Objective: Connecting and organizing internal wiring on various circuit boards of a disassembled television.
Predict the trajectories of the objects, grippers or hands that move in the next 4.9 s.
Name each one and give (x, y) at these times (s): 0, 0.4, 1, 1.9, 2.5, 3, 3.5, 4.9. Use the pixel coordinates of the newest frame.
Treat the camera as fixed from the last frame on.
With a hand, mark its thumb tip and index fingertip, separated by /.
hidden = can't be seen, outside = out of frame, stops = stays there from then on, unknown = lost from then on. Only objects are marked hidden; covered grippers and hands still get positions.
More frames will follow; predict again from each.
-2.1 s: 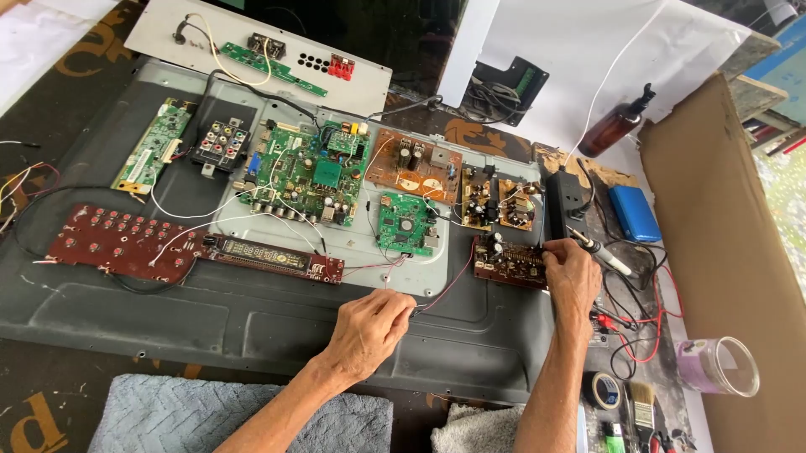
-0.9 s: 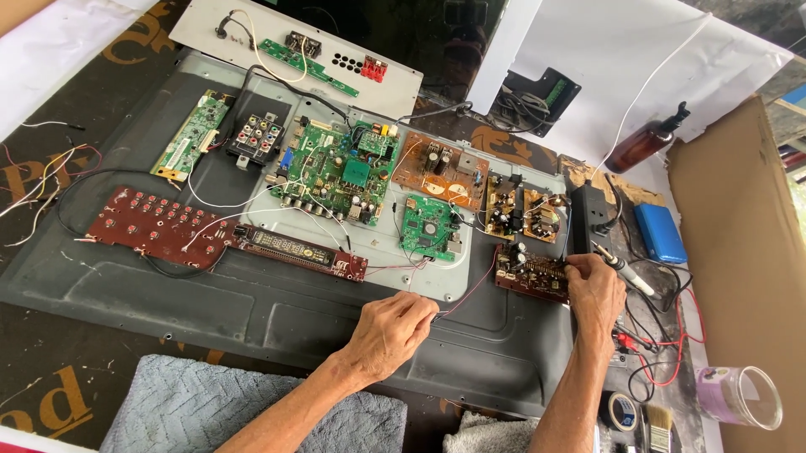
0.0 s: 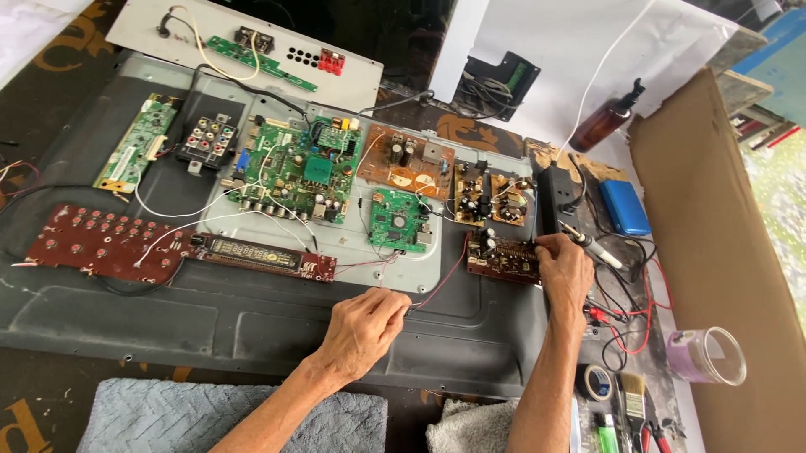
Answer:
right hand: (543, 251)/(538, 241) (545, 249)/(538, 241) (496, 229)/(494, 221) (468, 237)/(459, 207) (464, 238)/(450, 213) (448, 249)/(441, 224) (424, 245)/(428, 227) (517, 242)/(513, 237)

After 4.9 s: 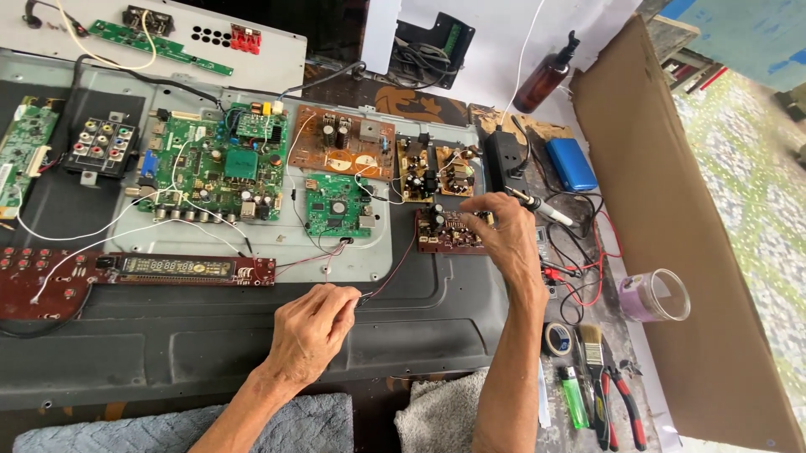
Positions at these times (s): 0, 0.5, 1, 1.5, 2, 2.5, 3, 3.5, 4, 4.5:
right hand: (463, 216)/(459, 211) (498, 218)/(497, 210) (488, 215)/(488, 205) (487, 214)/(484, 206) (490, 214)/(484, 206) (489, 215)/(483, 205) (494, 199)/(487, 188) (438, 198)/(432, 186) (441, 199)/(432, 186) (450, 191)/(440, 183)

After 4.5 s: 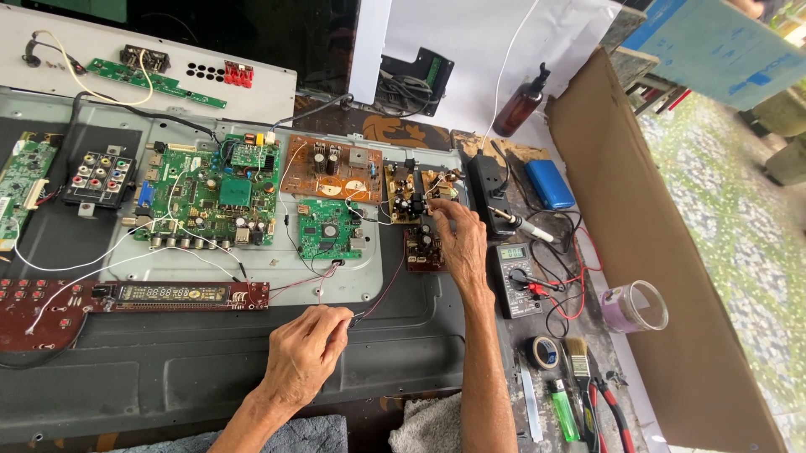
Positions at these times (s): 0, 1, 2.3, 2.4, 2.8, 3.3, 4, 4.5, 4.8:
right hand: (436, 213)/(428, 206) (419, 210)/(422, 191) (414, 205)/(424, 191) (414, 205)/(423, 192) (410, 203)/(420, 191) (408, 214)/(405, 214) (392, 209)/(393, 211) (394, 212)/(392, 213) (383, 222)/(380, 218)

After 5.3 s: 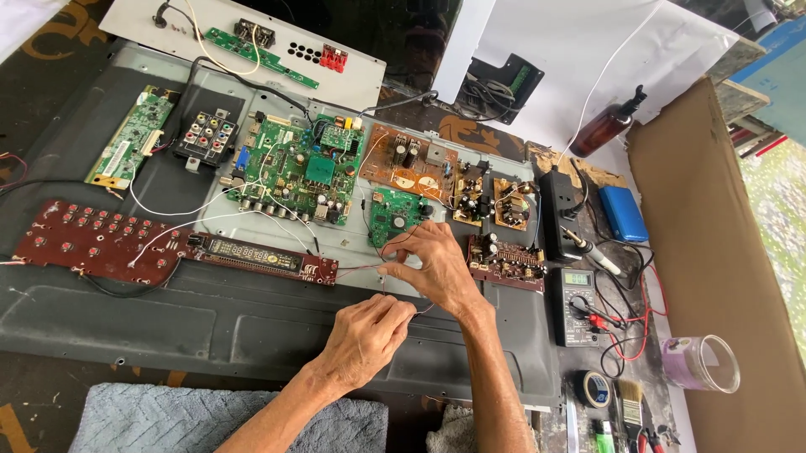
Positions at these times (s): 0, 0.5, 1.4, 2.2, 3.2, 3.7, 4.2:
left hand: (397, 310)/(405, 319) (399, 310)/(405, 317) (398, 308)/(405, 313) (366, 280)/(369, 277) (360, 280)/(362, 277) (338, 270)/(343, 265) (317, 261)/(320, 254)
right hand: (379, 273)/(384, 253) (387, 256)/(390, 256) (398, 241)/(389, 239) (412, 241)/(413, 237) (423, 236)/(427, 237) (412, 251)/(411, 248) (403, 261)/(400, 256)

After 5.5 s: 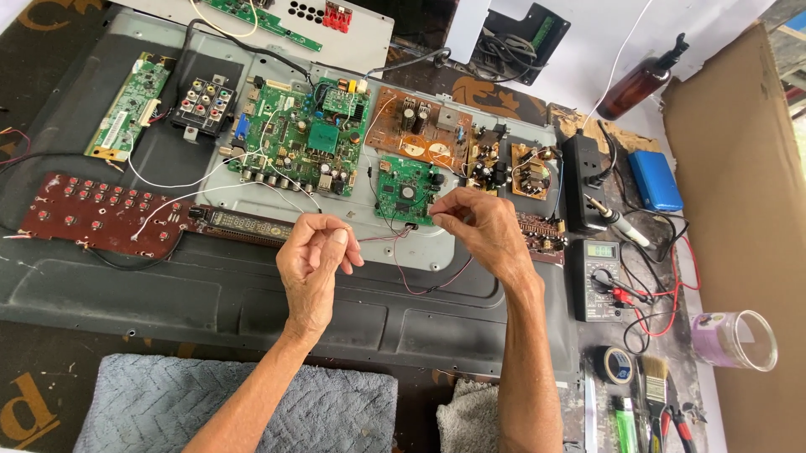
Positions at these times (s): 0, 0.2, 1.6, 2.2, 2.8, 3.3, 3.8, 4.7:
left hand: (344, 231)/(347, 235) (344, 231)/(347, 233) (375, 245)/(379, 247) (384, 250)/(386, 252) (377, 242)/(381, 243) (401, 274)/(406, 269) (378, 249)/(381, 251) (361, 237)/(364, 237)
right hand: (434, 220)/(433, 214) (414, 228)/(410, 222) (404, 230)/(400, 219) (395, 233)/(391, 235) (381, 240)/(386, 233) (380, 246)/(385, 234) (409, 232)/(407, 222) (381, 246)/(380, 230)

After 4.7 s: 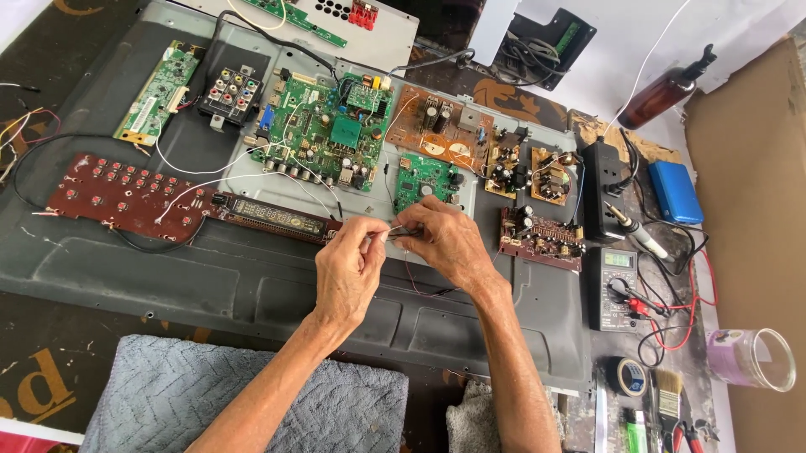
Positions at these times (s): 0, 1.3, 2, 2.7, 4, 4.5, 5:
thin red-black wire with inline connector: (438, 293) (438, 293) (438, 293) (438, 293) (455, 289) (460, 296) (461, 301)
red-black display board lead wire: (394, 232) (397, 235) (397, 234) (398, 234) (374, 241) stops
left hand: (380, 234)/(384, 234) (386, 244)/(388, 244) (385, 247)/(385, 254) (384, 245)/(388, 248) (429, 288)/(428, 292) (435, 297)/(435, 299) (433, 298)/(434, 303)
right hand: (398, 244)/(398, 228) (393, 244)/(390, 242) (390, 244)/(394, 242) (403, 240)/(396, 243) (388, 240)/(392, 242) (388, 239)/(391, 237) (381, 231)/(381, 210)

